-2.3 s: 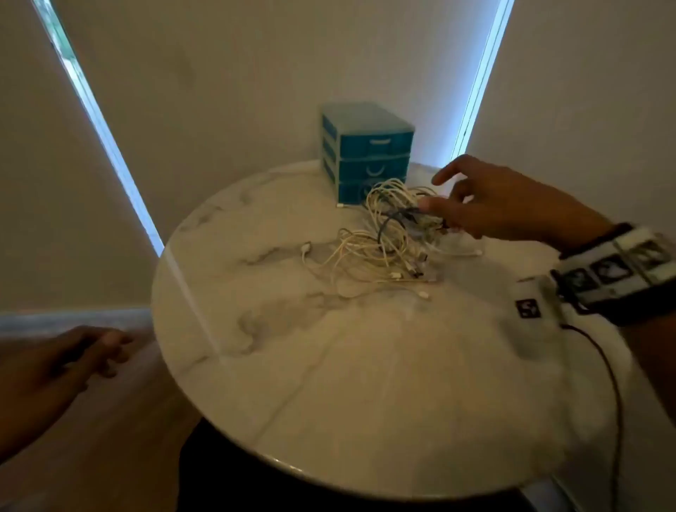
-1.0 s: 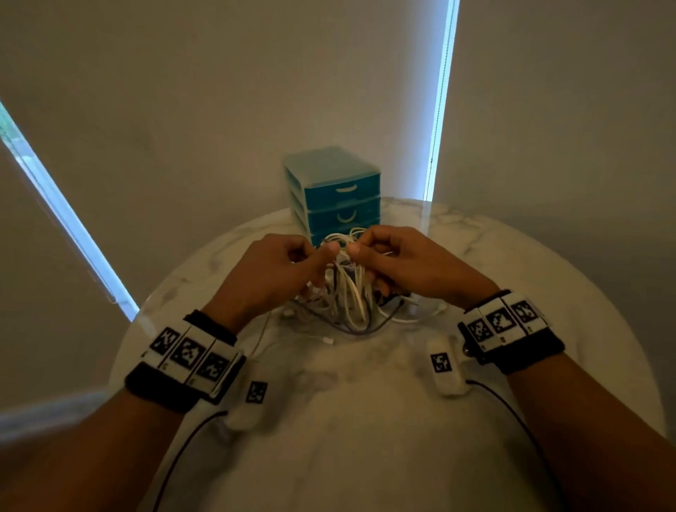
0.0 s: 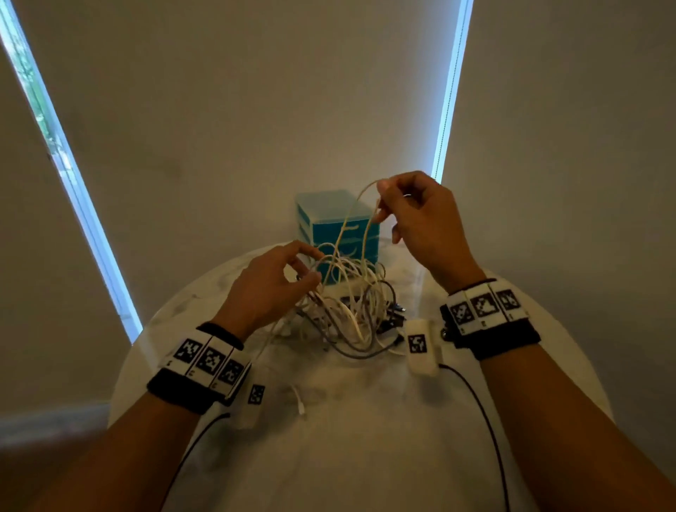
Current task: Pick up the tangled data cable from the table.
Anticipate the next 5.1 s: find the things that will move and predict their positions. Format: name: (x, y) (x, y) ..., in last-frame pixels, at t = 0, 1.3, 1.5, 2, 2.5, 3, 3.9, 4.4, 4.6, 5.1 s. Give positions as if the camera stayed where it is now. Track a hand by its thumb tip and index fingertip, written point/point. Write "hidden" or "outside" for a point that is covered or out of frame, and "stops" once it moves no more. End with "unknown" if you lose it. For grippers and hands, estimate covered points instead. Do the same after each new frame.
tangled bundle of white and grey data cables: (351, 301) (344, 306) (344, 301) (361, 305) (341, 314) (331, 317) (339, 317) (357, 320) (356, 315) (340, 313)
left hand: (322, 269)/(321, 258) (323, 227)/(328, 233) (341, 212)/(346, 206) (348, 277)/(333, 266) (329, 246)/(314, 250) (289, 229)/(291, 234) (309, 241)/(307, 238) (382, 293)/(381, 283) (343, 247)/(339, 247) (300, 222)/(308, 219)
right hand: (384, 187)/(383, 196) (349, 253)/(348, 245) (341, 258)/(350, 244) (415, 199)/(401, 198) (383, 234)/(367, 227) (327, 293)/(335, 270) (362, 255)/(352, 243) (421, 206)/(408, 197) (406, 227)/(419, 195) (372, 250)/(371, 232)

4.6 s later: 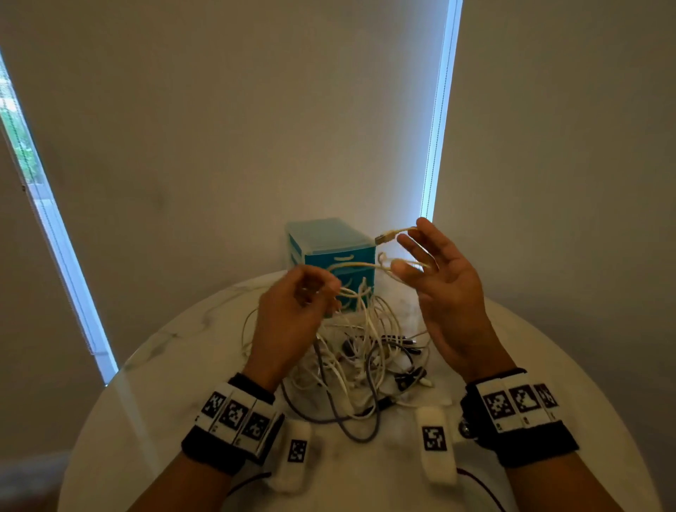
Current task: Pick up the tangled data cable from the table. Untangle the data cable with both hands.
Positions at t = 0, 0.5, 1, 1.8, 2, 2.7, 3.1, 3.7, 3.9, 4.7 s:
tangled bundle of white and grey data cables: (354, 359) (336, 357) (335, 362) (349, 365) (342, 363) (340, 356) (338, 359) (329, 356) (324, 361) (323, 361)
left hand: (337, 283)/(333, 283) (290, 257)/(299, 253) (310, 259)/(316, 254) (344, 285)/(350, 291) (294, 255)/(335, 267) (315, 273)/(318, 266) (294, 257)/(297, 259) (275, 240)/(274, 241) (251, 207)/(250, 215) (225, 237)/(227, 245)
right hand: (406, 262)/(417, 226) (368, 285)/(368, 266) (348, 296)/(358, 285) (407, 257)/(394, 254) (379, 272)/(369, 269) (391, 288)/(387, 267) (387, 261)/(378, 239) (450, 188)/(450, 180) (297, 238)/(306, 267) (347, 224)/(343, 238)

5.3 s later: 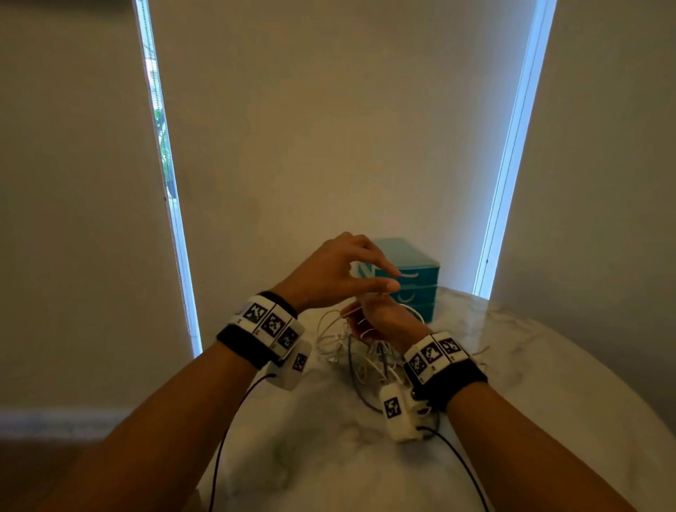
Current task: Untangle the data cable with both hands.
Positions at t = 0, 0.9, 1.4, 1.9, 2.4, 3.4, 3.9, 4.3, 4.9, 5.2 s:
tangled bundle of white and grey data cables: (372, 357) (389, 360) (402, 367) (405, 364) (412, 366) (405, 365) (415, 370) (411, 372) (399, 372) (402, 369)
left hand: (392, 286)/(396, 272) (390, 270)/(381, 282) (395, 298)/(397, 316) (394, 293)/(397, 302) (391, 289)/(393, 303) (385, 279)/(390, 284) (422, 309)/(411, 304) (418, 312)/(414, 301) (353, 275)/(369, 285) (361, 277)/(377, 300)
right hand: (359, 287)/(343, 317) (394, 302)/(403, 313) (425, 305)/(422, 309) (429, 296)/(437, 287) (447, 300)/(448, 297) (429, 319)/(433, 314) (451, 296)/(448, 289) (461, 285)/(445, 277) (416, 321)/(419, 305) (440, 296)/(445, 287)

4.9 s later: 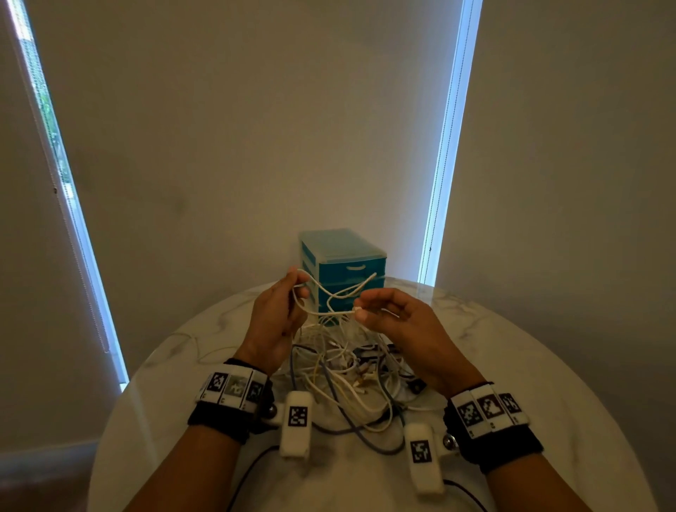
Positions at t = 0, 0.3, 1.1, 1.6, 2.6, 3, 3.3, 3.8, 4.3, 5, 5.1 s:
tangled bundle of white and grey data cables: (346, 375) (350, 371) (353, 373) (350, 372) (333, 372) (332, 371) (333, 373) (332, 367) (323, 378) (334, 369) (334, 367)
left hand: (291, 271)/(309, 280) (300, 271)/(319, 296) (336, 287)/(336, 292) (283, 262)/(289, 274) (291, 275)/(299, 281) (248, 277)/(248, 279) (258, 267)/(248, 266) (305, 289)/(301, 299) (246, 259)/(252, 272) (309, 316)/(305, 306) (317, 310)/(312, 299)
right hand: (361, 317)/(364, 298) (385, 288)/(390, 277) (400, 277)/(403, 265) (386, 291)/(386, 282) (308, 274)/(316, 262) (320, 283)/(313, 287) (316, 290)/(316, 280) (312, 255)/(328, 248) (292, 317)/(289, 315) (355, 224)/(349, 238) (360, 222)/(352, 233)

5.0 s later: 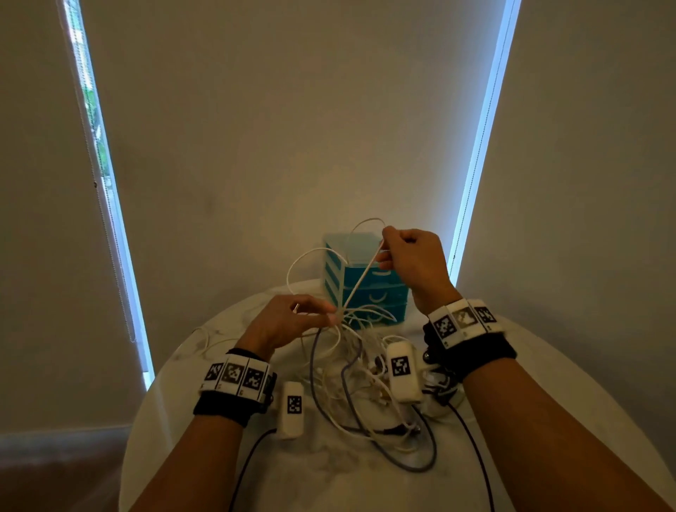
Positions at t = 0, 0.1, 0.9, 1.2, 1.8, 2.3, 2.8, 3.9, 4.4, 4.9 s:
tangled bundle of white and grey data cables: (359, 375) (360, 373) (358, 387) (354, 387) (359, 383) (348, 372) (342, 371) (349, 371) stops
left hand: (336, 320)/(332, 309) (344, 315)/(339, 303) (317, 267)/(312, 270) (299, 258)/(298, 265) (344, 308)/(342, 314) (272, 276)/(278, 257) (292, 254)/(286, 236) (315, 284)/(297, 312) (260, 253)/(256, 243) (209, 261)/(214, 282)
right hand: (387, 230)/(380, 243) (392, 228)/(383, 238) (354, 358)/(357, 361) (320, 334)/(331, 314) (381, 259)/(383, 261) (377, 250)/(376, 233) (389, 244)/(368, 252) (413, 216)/(400, 230) (387, 254)/(391, 269) (368, 268)/(374, 280)

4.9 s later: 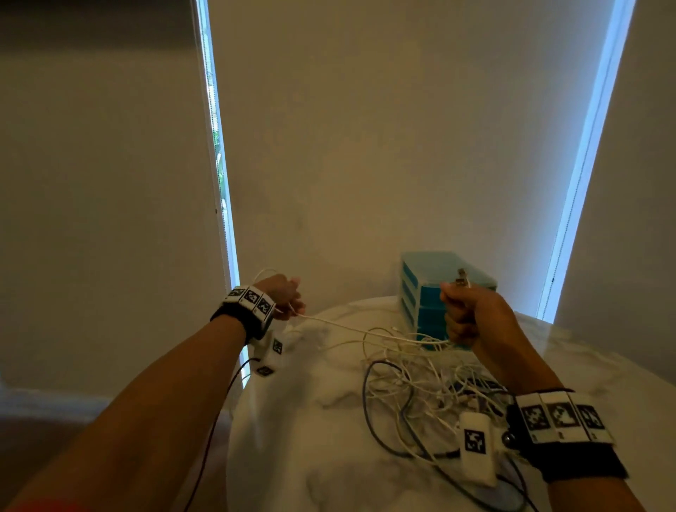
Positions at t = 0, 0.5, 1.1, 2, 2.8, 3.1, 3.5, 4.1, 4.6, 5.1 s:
tangled bundle of white and grey data cables: (425, 393) (412, 392) (413, 392) (435, 407) (446, 408) stops
left hand: (298, 276)/(301, 294) (267, 297)/(255, 336) (417, 273)/(429, 314) (428, 296)/(435, 321) (437, 317)/(433, 321) (431, 324)/(426, 325) (435, 324)/(438, 315) (423, 340)/(417, 339) (435, 322)/(431, 321) (420, 300)/(419, 302)
right hand: (444, 289)/(449, 302) (411, 283)/(409, 313) (451, 276)/(425, 291) (431, 380)/(441, 387) (471, 330)/(469, 322) (494, 328)/(486, 318) (469, 341)/(494, 313) (489, 318)/(486, 331) (468, 337)/(497, 310) (489, 352)/(507, 334)

